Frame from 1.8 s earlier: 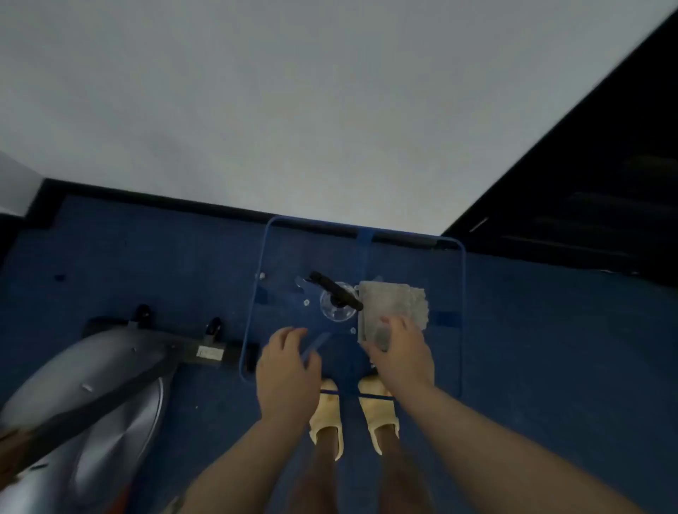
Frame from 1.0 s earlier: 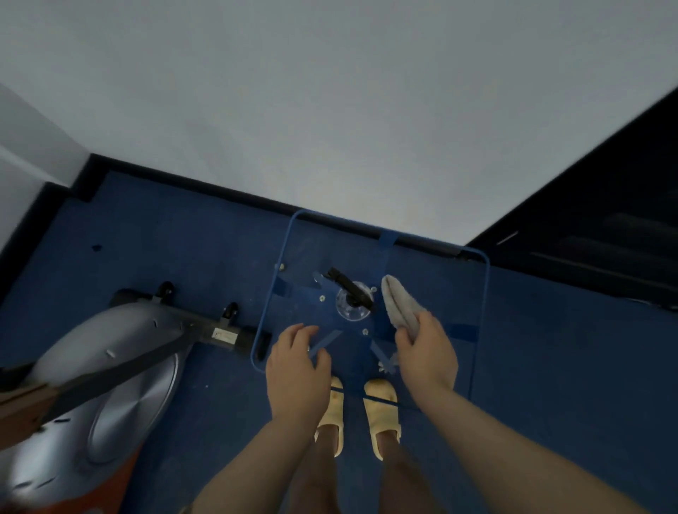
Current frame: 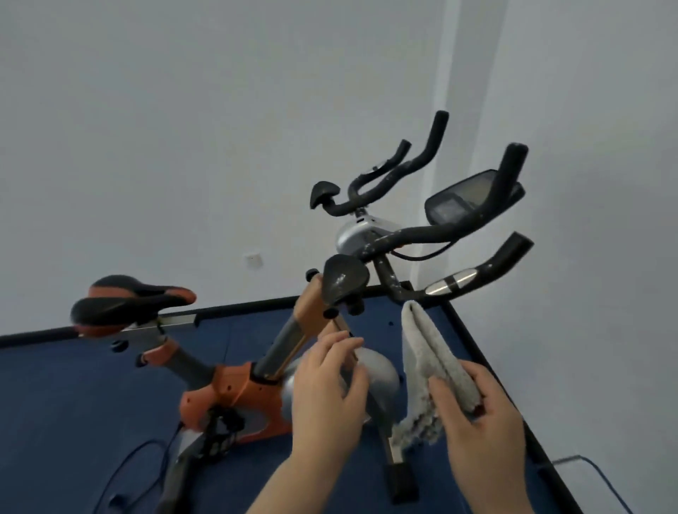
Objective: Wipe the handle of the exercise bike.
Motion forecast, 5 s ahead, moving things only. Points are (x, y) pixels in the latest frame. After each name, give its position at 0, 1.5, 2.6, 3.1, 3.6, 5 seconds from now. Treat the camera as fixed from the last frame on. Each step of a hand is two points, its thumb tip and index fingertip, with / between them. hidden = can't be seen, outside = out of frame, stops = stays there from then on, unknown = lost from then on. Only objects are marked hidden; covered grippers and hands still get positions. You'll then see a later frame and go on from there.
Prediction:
gray rag: (429, 371) (346, 259) (333, 301) (355, 270) (359, 261) (333, 314)
left hand: (361, 367)/(366, 343) (334, 261)/(334, 257) (332, 261)/(333, 262) (331, 258)/(337, 257) (330, 258)/(340, 259) (339, 265)/(345, 255)
right hand: (428, 385)/(433, 378) (349, 272)/(350, 261) (339, 278)/(348, 279) (351, 278)/(357, 277) (339, 266)/(346, 265) (352, 285)/(351, 284)

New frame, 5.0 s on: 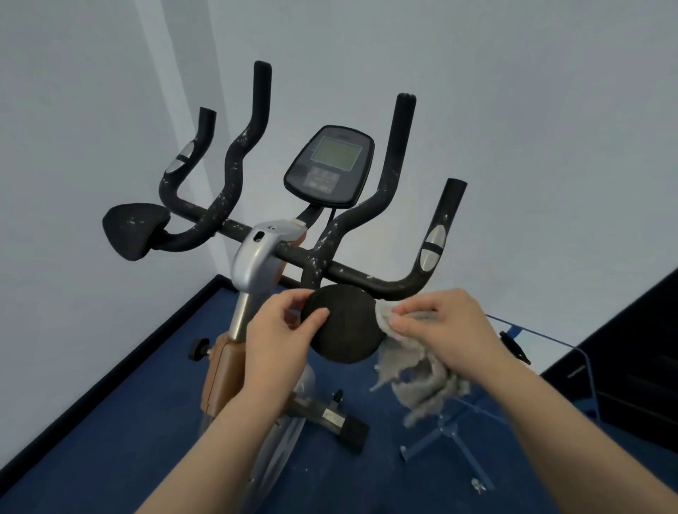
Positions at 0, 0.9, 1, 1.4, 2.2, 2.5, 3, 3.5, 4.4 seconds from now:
gray rag: (413, 366) (367, 288) (388, 293) (359, 269) (438, 253) (450, 253) (462, 209) (455, 228) (463, 253)
left hand: (325, 309)/(320, 292) (345, 287)/(325, 283) (346, 288)/(326, 283) (355, 280)/(346, 284) (400, 263)/(401, 257) (431, 269)/(405, 265) (431, 275)/(402, 276) (429, 274)/(400, 277) (359, 292)/(358, 286)
right hand: (386, 317)/(388, 317) (338, 272)/(342, 267) (357, 275)/(363, 273) (342, 272)/(337, 262) (424, 245)/(419, 238) (432, 231)/(426, 227) (444, 177)/(435, 173) (461, 183)/(462, 171) (396, 270)/(391, 275)

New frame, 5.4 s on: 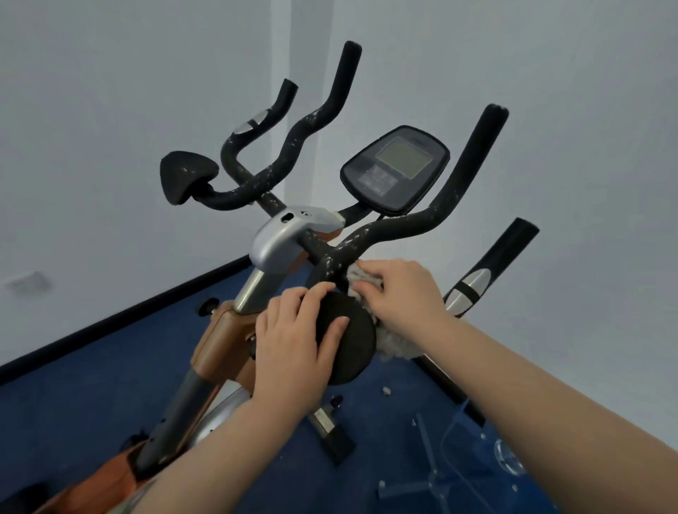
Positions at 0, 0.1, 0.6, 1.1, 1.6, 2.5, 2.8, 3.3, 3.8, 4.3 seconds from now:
gray rag: (373, 313) (396, 335) (403, 342) (456, 286) (521, 259) (497, 296) (432, 342) (412, 299) (317, 264) (353, 252)
left hand: (340, 317)/(330, 286) (341, 318)/(330, 287) (346, 314)/(336, 288) (443, 316)/(411, 310) (444, 319)/(413, 309) (443, 319)/(412, 307) (395, 292)/(397, 304) (312, 310)/(306, 294) (308, 307)/(305, 297) (314, 295)/(314, 291)
right hand: (353, 279)/(346, 259) (369, 295)/(363, 277) (380, 305)/(383, 303) (473, 278)/(457, 263) (540, 218)/(523, 201) (485, 272)/(481, 261) (424, 322)/(421, 310) (392, 277)/(383, 259) (311, 280)/(303, 267) (351, 234)/(337, 227)

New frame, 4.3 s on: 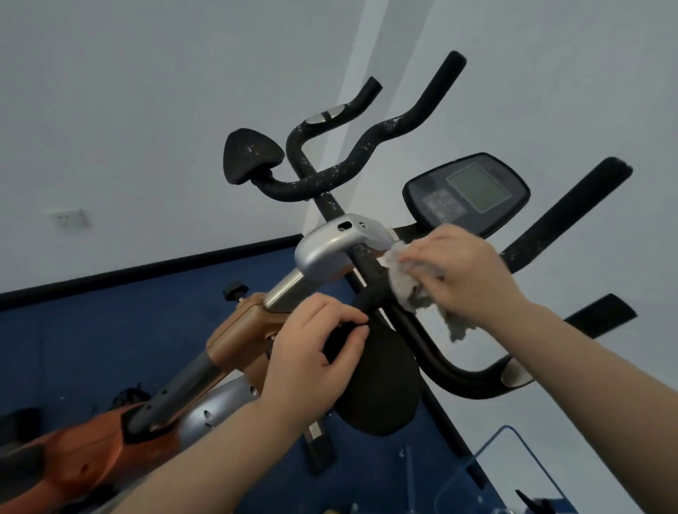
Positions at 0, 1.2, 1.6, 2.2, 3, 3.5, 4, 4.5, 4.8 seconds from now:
gray rag: (411, 284) (391, 283) (416, 276) (491, 272) (571, 274) (670, 248) (610, 239) (523, 315) (541, 243)
left hand: (362, 325)/(364, 320) (370, 316)/(372, 311) (383, 300)/(392, 281) (425, 280)/(436, 258) (475, 270)/(478, 257) (474, 270)/(477, 255) (476, 269)/(481, 255) (473, 267)/(480, 254) (452, 274)/(471, 259)
right hand: (413, 264)/(401, 253) (409, 286)/(392, 273) (425, 275)/(417, 260) (496, 267)/(493, 256) (579, 242)/(564, 230) (662, 183)/(655, 172) (645, 183)/(634, 210) (544, 272)/(544, 287) (535, 228)/(531, 226)

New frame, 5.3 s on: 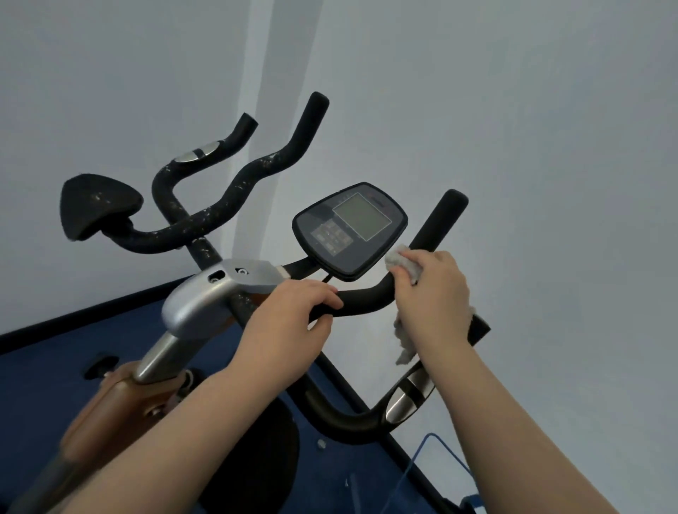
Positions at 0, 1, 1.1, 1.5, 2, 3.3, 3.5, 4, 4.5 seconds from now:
gray rag: (403, 286) (311, 305) (300, 308) (310, 379) (280, 402) (292, 300) (242, 303) (296, 310) (305, 318)
left hand: (328, 314)/(345, 302) (247, 342)/(259, 328) (235, 347)/(251, 335) (209, 362)/(240, 347) (208, 363)/(240, 351) (224, 371)/(237, 361) stops
right hand: (399, 260)/(399, 248) (309, 300)/(305, 297) (297, 309)/(292, 304) (288, 358)/(269, 350) (291, 411)/(270, 397) (260, 288)/(253, 286) (230, 300)/(222, 297) (253, 288)/(254, 287) (257, 311)/(242, 318)

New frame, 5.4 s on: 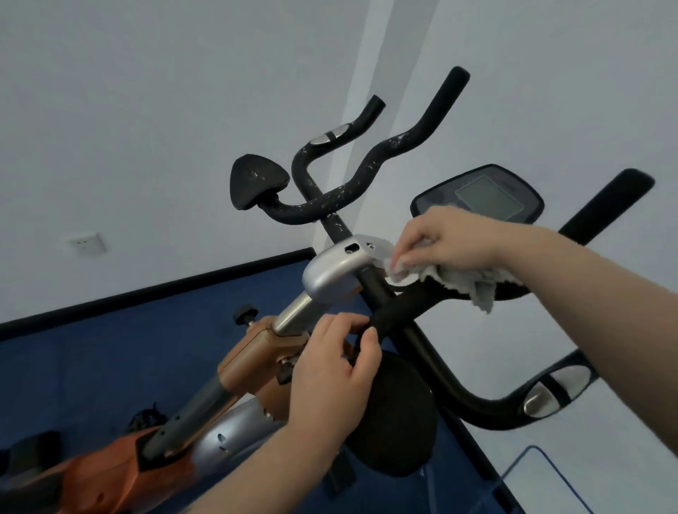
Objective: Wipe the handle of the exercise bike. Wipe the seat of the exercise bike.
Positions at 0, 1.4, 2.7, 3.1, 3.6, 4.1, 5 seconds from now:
gray rag: (450, 278) outside hidden hidden hidden outside outside
left hand: (372, 332)/(377, 328) outside unknown
right hand: (394, 274)/(385, 275) outside unknown

